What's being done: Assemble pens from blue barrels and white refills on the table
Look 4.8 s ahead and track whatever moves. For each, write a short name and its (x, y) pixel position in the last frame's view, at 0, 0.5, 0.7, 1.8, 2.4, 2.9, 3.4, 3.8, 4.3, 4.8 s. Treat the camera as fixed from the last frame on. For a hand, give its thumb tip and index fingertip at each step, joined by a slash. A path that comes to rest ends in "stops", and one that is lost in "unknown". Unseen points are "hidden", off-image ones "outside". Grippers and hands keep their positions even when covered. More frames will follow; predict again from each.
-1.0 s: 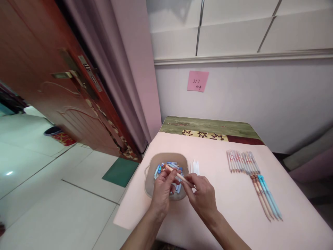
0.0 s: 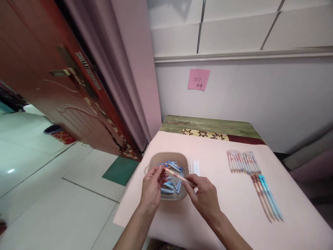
peach pen with brown band: (178, 176) (178, 177) (179, 177) (151, 183) (144, 186) (149, 189) (173, 185) (186, 198) (210, 207) (255, 197)
small brown pen topper: hidden hidden hidden hidden hidden (163, 164) (184, 165) (191, 180) (197, 176) (245, 174)
left hand: (164, 167)/(163, 168) (165, 167)/(165, 167) (168, 168)/(168, 168) (154, 173)/(156, 174) (147, 179)/(147, 174) (151, 179)/(154, 178) (174, 186)/(174, 183) (186, 202)/(185, 197) (210, 204)/(205, 193) (233, 209)/(226, 198)
right hand: (186, 182)/(185, 182) (185, 182)/(185, 182) (186, 182)/(186, 182) (187, 182)/(184, 183) (164, 168)/(164, 167) (165, 165)/(165, 165) (188, 173)/(182, 168) (196, 190)/(191, 182) (217, 220)/(217, 220) (257, 213)/(256, 215)

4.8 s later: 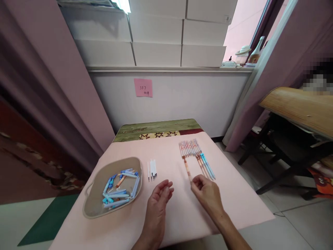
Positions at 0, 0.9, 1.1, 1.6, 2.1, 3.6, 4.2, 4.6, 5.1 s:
peach pen with brown band: (188, 172) (199, 175) stops
small brown pen topper: (184, 158) (195, 161) stops
peach upper pen barrel: (121, 181) (121, 181) (121, 181) (121, 181) (121, 181) (64, 218) (53, 223) (57, 222) (54, 222)
peach lower pen barrel: hidden hidden hidden hidden hidden hidden hidden (113, 183) (72, 206)
beige plastic basket of pen parts: (114, 186) (114, 186) (114, 186) (114, 186) (118, 199) (123, 200) stops
left hand: (169, 187)/(168, 182) (134, 209)/(134, 208) (84, 202)/(82, 200) (106, 203)/(108, 203) (124, 218)/(125, 217) (65, 214)/(63, 210) (66, 212)/(65, 213) (76, 209)/(78, 204) (76, 207)/(78, 201)
right hand: (192, 183)/(192, 186) (186, 176)/(189, 179) (159, 184)/(162, 187) (148, 188)/(150, 188) (151, 186)/(152, 186) (122, 186)/(124, 188) (122, 188)/(123, 190) (117, 186)/(118, 186) (96, 197)/(98, 201)

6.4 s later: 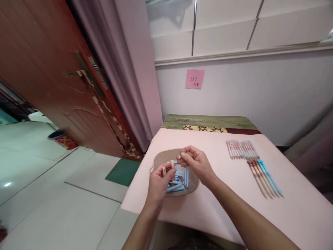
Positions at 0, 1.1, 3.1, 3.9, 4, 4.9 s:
peach upper pen barrel: (164, 171) (167, 168) (145, 167) (154, 169) (153, 168) (165, 161)
peach lower pen barrel: (173, 165) (172, 164) (154, 165) (161, 163) (160, 164) (170, 159)
left hand: (176, 168)/(174, 166) (174, 166)/(176, 165) (154, 163)/(155, 159) (163, 165)/(163, 162) (163, 164)/(162, 161) (173, 159)/(174, 162)

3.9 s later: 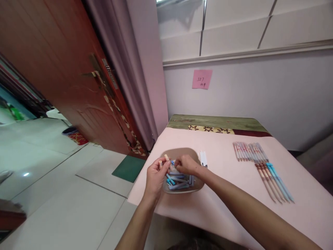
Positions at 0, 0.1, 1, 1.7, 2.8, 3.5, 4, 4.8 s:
peach upper pen barrel: (161, 165) (160, 164) (172, 158) (176, 166) (156, 157) (159, 155) (181, 158) (182, 159)
peach lower pen barrel: (168, 160) (167, 161) (177, 156) (181, 168) (164, 157) (167, 155) (188, 157) (188, 157)
left hand: (170, 161)/(170, 159) (170, 161)/(169, 158) (179, 156)/(181, 160) (184, 163)/(185, 166) (165, 154)/(166, 153) (167, 153)/(169, 152) (189, 157)/(190, 163) (189, 157)/(190, 159)
right hand: (179, 167)/(176, 168) (181, 164)/(177, 165) (182, 148)/(181, 148) (179, 159)/(176, 162) (178, 167)/(178, 169) (170, 164)/(170, 164) (192, 147)/(189, 147) (204, 143)/(199, 140)

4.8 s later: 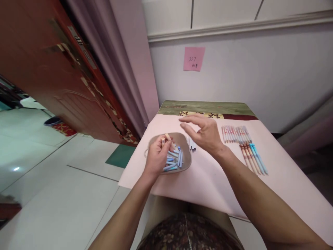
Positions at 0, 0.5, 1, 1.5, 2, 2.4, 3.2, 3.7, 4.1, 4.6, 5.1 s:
peach upper pen barrel: (163, 142) (169, 147) (183, 145) (188, 145) (180, 147) (173, 143) (171, 143) (166, 142) (167, 143) (169, 142) (170, 141)
peach lower pen barrel: (170, 140) (176, 143) (190, 142) (197, 142) (190, 143) (183, 142) (195, 142) (186, 150) stops
white pen refill: hidden (194, 141) (198, 131) (201, 131) (191, 136) (180, 132) (181, 142) hidden hidden hidden hidden
left hand: (171, 140)/(172, 142) (180, 145)/(179, 144) (194, 143)/(193, 144) (200, 144)/(198, 145) (192, 145)/(191, 145) (186, 140)/(184, 139) (177, 143)/(177, 143) (171, 142)/(168, 143) (171, 143)/(171, 143) (175, 142)/(175, 143) (175, 142)/(175, 142)
right hand: (185, 124)/(181, 122) (195, 141)/(198, 145) (198, 130)/(198, 134) (203, 126)/(203, 129) (196, 136)/(194, 134) (181, 149)/(183, 145) (194, 144)/(193, 142) (188, 152)/(186, 149) (188, 152)/(188, 150) (189, 151)/(188, 150) (188, 153)/(188, 153)

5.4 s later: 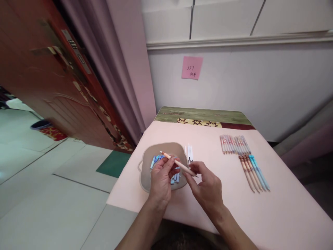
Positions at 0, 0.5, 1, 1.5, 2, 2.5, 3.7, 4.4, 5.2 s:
peach upper pen barrel: (168, 156) (170, 157) (173, 157) (175, 158) (196, 145) (191, 151) (189, 157) (190, 157) (178, 168)
peach lower pen barrel: (186, 169) (186, 170) (185, 172) (185, 172) (199, 167) (189, 173) (193, 179) (194, 178) (189, 183)
left hand: (175, 158)/(174, 157) (177, 159)/(175, 157) (179, 160)/(177, 158) (182, 161)/(180, 161) (181, 187)/(180, 179) (170, 183)/(168, 179) (156, 148)/(153, 146) (155, 175)/(159, 177) (169, 161)/(167, 155)
right hand: (187, 172)/(189, 168) (186, 173)/(189, 174) (186, 175)/(188, 177) (185, 177)/(187, 179) (197, 164)/(197, 161) (188, 170)/(187, 168) (190, 174)/(189, 175) (192, 173)/(190, 173) (188, 184)/(185, 181)

